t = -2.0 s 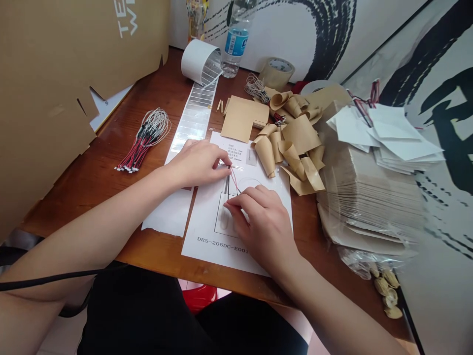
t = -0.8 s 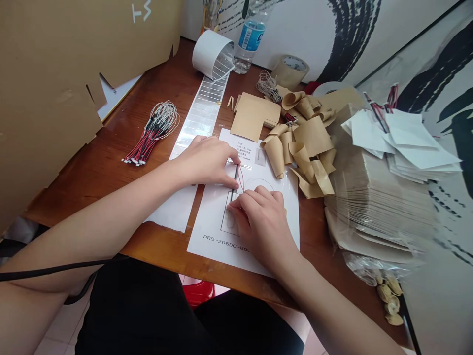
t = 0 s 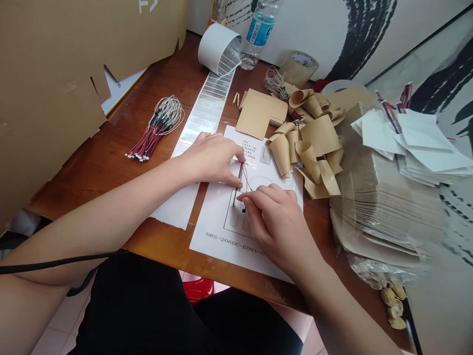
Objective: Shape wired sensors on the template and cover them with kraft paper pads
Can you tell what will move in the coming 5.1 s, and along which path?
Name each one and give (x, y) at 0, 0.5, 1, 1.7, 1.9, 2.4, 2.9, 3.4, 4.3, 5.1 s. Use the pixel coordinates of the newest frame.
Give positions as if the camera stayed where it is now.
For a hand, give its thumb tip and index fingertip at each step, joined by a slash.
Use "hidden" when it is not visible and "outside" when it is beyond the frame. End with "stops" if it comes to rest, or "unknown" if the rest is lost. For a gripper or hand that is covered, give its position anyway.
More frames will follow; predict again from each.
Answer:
left hand: (241, 185)/(241, 163) (242, 186)/(241, 164) (242, 186)/(241, 163) (243, 187)/(241, 163) (243, 187)/(240, 163) (238, 165)/(242, 163) (241, 164)/(241, 162) (240, 163)/(240, 162) (244, 172)/(241, 163) (242, 179)/(240, 163)
right hand: (247, 200)/(239, 205) (247, 211)/(234, 217) (253, 214)/(238, 217) (248, 197)/(254, 189) (256, 189)/(250, 197) (259, 191)/(248, 200) (253, 194)/(244, 198) (248, 199)/(240, 207) (247, 201)/(240, 209) (248, 203)/(240, 212)

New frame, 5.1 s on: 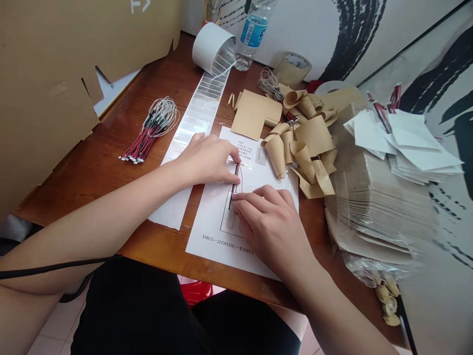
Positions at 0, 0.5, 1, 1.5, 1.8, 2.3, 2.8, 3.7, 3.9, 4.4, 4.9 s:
left hand: (239, 180)/(236, 164) (237, 189)/(237, 164) (237, 190)/(236, 164) (240, 198)/(237, 165) (239, 198)/(237, 165) (240, 200)/(237, 165) (242, 199)/(238, 166) (239, 202)/(238, 165) (238, 204)/(237, 167) (240, 206)/(238, 166) (237, 211)/(239, 167)
right hand: (245, 205)/(236, 214) (243, 205)/(234, 215) (242, 211)/(235, 220) (243, 211)/(238, 220) (246, 215)/(240, 222) (241, 221)/(234, 229) (238, 221)/(236, 233) (236, 227)/(232, 235) stops

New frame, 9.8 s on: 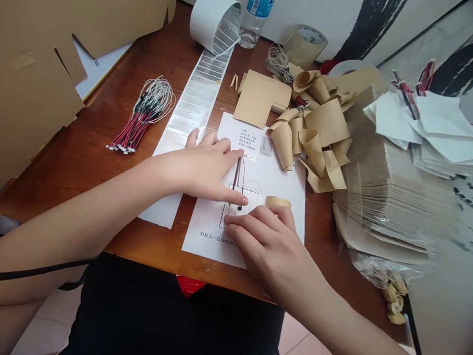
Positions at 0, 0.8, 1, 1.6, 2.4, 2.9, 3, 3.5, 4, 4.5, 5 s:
left hand: (244, 203)/(241, 153) (235, 211)/(240, 156) (235, 211)/(241, 156) (233, 209)/(240, 156) (234, 211)/(240, 155) (235, 211)/(242, 154) (236, 211)/(243, 152) (243, 158)/(239, 158) (243, 167)/(246, 172) (224, 211)/(231, 205) (228, 213)/(230, 206)

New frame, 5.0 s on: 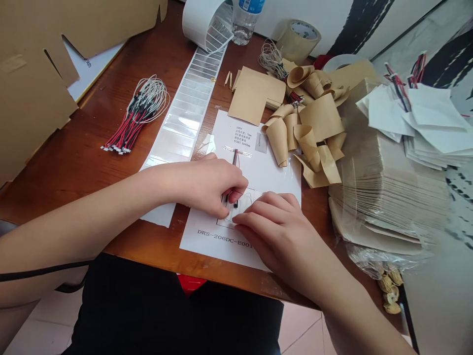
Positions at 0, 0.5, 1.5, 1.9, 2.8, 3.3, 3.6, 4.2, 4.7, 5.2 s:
right hand: (244, 221)/(237, 228) (242, 220)/(235, 230) (244, 214)/(239, 228) (246, 212)/(238, 226) (244, 214)/(234, 224) (245, 216)/(236, 226) (245, 216)/(238, 228) (246, 215)/(239, 229) (246, 215)/(236, 228) (248, 212)/(238, 225)

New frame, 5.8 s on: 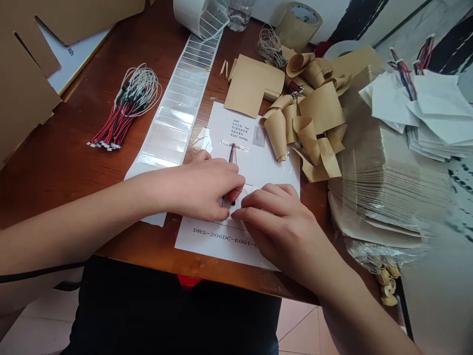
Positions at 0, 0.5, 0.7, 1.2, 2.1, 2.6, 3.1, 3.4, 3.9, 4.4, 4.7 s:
right hand: (248, 211)/(238, 226) (244, 212)/(233, 224) (244, 212)/(234, 224) (246, 212)/(237, 227) (246, 213)/(233, 225) (243, 212)/(231, 226) (244, 208)/(238, 223) (242, 204)/(235, 218) (235, 207)/(231, 215) (234, 204)/(232, 212) (232, 203)/(239, 210)

